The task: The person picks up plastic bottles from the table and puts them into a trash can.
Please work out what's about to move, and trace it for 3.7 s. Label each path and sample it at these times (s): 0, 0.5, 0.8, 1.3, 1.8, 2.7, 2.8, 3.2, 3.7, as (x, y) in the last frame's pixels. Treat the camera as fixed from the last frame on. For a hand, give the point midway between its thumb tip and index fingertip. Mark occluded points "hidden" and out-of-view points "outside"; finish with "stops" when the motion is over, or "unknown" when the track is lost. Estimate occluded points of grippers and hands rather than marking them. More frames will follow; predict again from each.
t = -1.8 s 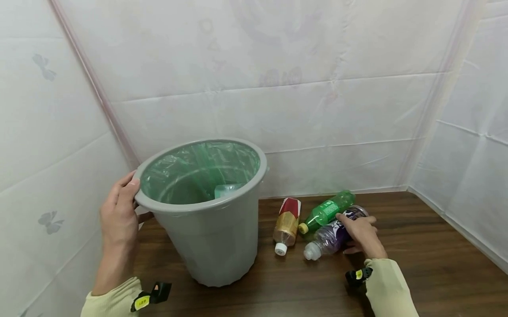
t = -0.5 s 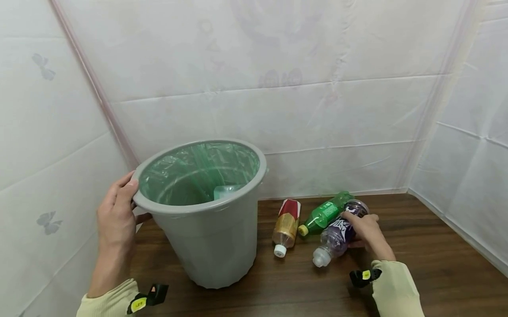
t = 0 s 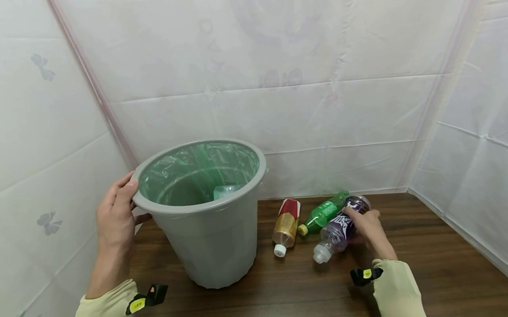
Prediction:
clear plastic bottle with purple label: (341, 228) (340, 222) (338, 216) (333, 212) (331, 202) (319, 175) (317, 171) (302, 156) (284, 144)
right hand: (353, 211) (352, 204) (350, 200) (342, 194) (340, 183) (326, 155) (323, 150) (310, 134) (294, 123)

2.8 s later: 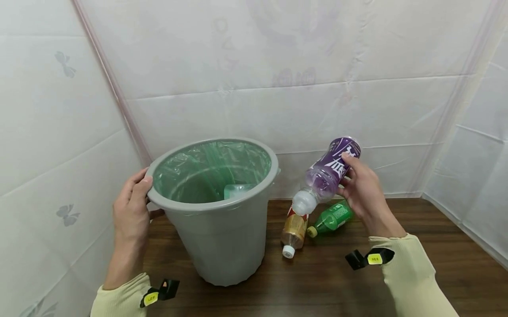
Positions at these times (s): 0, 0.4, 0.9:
clear plastic bottle with purple label: (329, 173) (314, 158) (295, 145)
right hand: (336, 152) (322, 135) (306, 123)

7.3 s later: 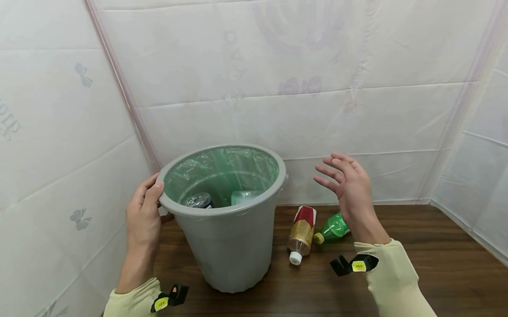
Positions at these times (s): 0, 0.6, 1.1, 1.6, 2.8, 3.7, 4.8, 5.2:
right hand: (327, 156) (343, 174) (351, 183) (353, 188) (363, 200) (361, 210) (354, 211) (352, 214)

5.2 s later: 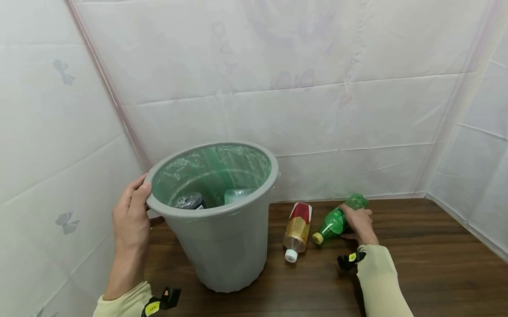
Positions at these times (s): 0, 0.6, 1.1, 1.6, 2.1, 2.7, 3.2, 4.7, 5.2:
green plastic bottle with yellow cap: (340, 219) (341, 219) (343, 215) (343, 207) (343, 202) (342, 196) (338, 191) (329, 166) (328, 153)
right hand: (348, 210) (349, 210) (350, 206) (350, 198) (349, 190) (350, 183) (346, 178) (337, 152) (335, 137)

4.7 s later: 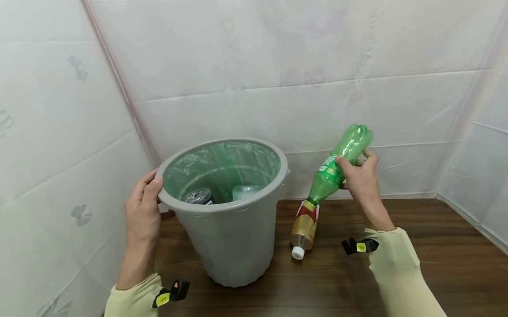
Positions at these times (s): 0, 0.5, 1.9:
green plastic bottle with yellow cap: (338, 165) (337, 151) (339, 83)
right hand: (346, 151) (345, 135) (345, 69)

